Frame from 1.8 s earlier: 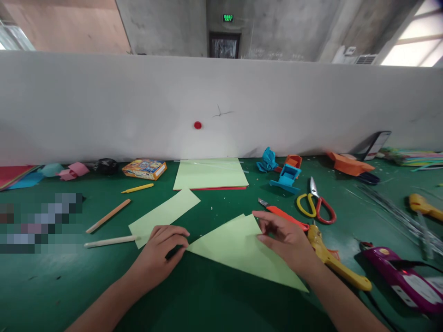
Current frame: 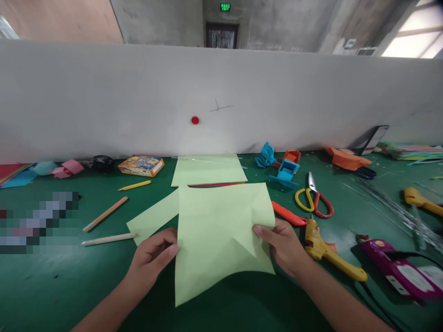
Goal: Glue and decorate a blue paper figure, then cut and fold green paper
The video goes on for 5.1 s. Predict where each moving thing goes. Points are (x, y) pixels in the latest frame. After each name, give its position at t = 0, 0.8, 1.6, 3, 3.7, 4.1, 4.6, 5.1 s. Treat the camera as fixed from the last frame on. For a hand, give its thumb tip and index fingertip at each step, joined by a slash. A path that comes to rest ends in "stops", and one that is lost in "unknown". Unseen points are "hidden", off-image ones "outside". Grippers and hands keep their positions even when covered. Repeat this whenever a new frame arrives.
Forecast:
light green square paper: (220, 234) (217, 242) (227, 272) (215, 259) (210, 260) (217, 241) (227, 228) (227, 227)
left hand: (178, 242)/(181, 250) (185, 234)/(181, 235) (192, 322)/(210, 272) (197, 282)/(206, 243) (194, 286)/(212, 264) (196, 266)/(210, 249) (207, 249)/(216, 231) (208, 245)/(219, 234)
right hand: (254, 228)/(247, 224) (252, 228)/(249, 235) (272, 239)/(244, 237) (241, 302)/(224, 265) (240, 300)/(221, 268) (250, 260)/(229, 249) (255, 247)/(238, 234) (253, 252)/(239, 234)

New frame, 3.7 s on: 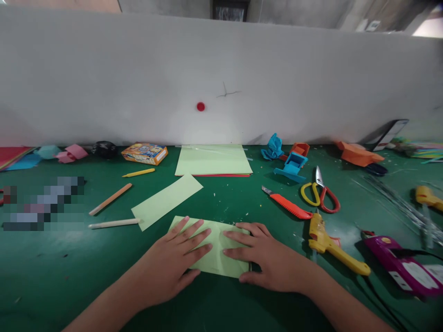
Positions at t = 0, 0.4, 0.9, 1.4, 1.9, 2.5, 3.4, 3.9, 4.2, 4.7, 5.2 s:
light green square paper: (215, 247) (220, 230) (228, 218) stops
left hand: (196, 270)/(215, 251) (198, 252)/(212, 237) (209, 236)/(219, 219) (211, 232)/(221, 223) (209, 229)/(222, 225) (195, 226)/(208, 228) (193, 220)/(205, 226) (193, 219)/(207, 220) (190, 219)/(211, 223) (196, 220)/(210, 222) (200, 223)/(211, 222)
right hand: (241, 285)/(223, 255) (251, 249)/(232, 237) (257, 237)/(240, 224) (255, 241)/(241, 224) (257, 241)/(240, 233) (259, 244)/(240, 232) (260, 244)/(241, 233) (259, 244)/(241, 233) (260, 245)/(242, 233) (261, 243)/(242, 233) (274, 238)/(247, 228)

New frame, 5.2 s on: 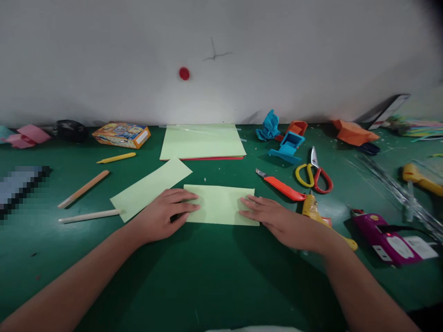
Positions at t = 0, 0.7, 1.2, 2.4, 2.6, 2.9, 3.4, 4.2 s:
light green square paper: (219, 205) (220, 205) (219, 204) (219, 207) (216, 206) (215, 207) (214, 215) (217, 206)
right hand: (265, 223)/(238, 213) (269, 220)/(239, 214) (262, 220)/(239, 215) (260, 221)/(238, 216) (247, 219)/(236, 215) (229, 212)/(224, 201) (197, 210)/(194, 184) (250, 194)/(242, 190)

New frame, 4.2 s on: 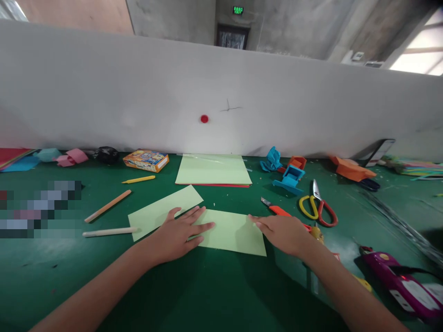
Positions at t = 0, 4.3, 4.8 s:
right hand: (260, 221)/(251, 217) (237, 211)/(213, 246) (240, 242)/(231, 254)

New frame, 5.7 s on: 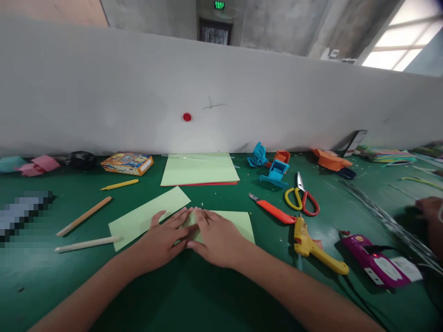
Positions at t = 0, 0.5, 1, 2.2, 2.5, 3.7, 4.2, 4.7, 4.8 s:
light green square paper: (220, 226) (216, 231) (217, 230) (217, 232) (218, 231) (213, 236) (220, 230) (215, 246) (207, 250)
left hand: (185, 239)/(198, 230) (188, 238)/(202, 226) (189, 240)/(202, 225) (188, 239)/(202, 225) (189, 239)/(202, 225) (173, 216)/(171, 196) (201, 267)/(217, 253) (199, 266)/(217, 244) (198, 265)/(217, 238)
right hand: (189, 244)/(196, 211) (241, 225)/(237, 211) (249, 222)/(243, 202) (243, 219)/(245, 202) (246, 220)/(246, 201) (247, 222)/(244, 225) (261, 209)/(258, 201) (254, 220)/(244, 199) (252, 230)/(235, 213)

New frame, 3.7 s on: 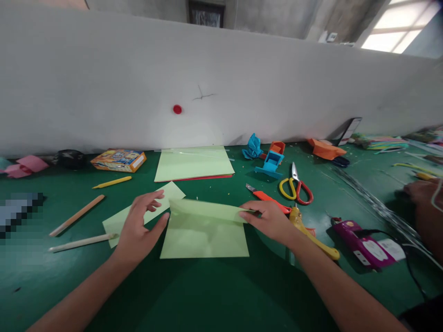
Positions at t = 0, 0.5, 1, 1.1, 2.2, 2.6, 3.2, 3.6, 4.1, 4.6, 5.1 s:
light green square paper: (206, 229) (214, 222) (209, 239) (201, 242) (215, 214) (213, 222) (214, 221) (216, 218) (217, 207) (214, 208) (217, 222)
left hand: (165, 211)/(163, 191) (196, 258)/(211, 244) (194, 258)/(211, 236) (193, 257)/(211, 230) (197, 257)/(214, 239) (199, 261)/(212, 240) (201, 266)/(214, 241) (192, 256)/(208, 236) (180, 223)/(172, 236) (180, 219)/(172, 229) (186, 232)/(190, 209)
right hand: (240, 213)/(238, 216) (254, 201)/(252, 192) (247, 212)/(236, 192) (244, 221)/(227, 205) (259, 226)/(231, 219) (245, 251)/(231, 250) (244, 255)/(239, 258) (254, 235)/(247, 240) (254, 199)/(259, 203) (256, 193)/(256, 197) (248, 205)/(248, 205)

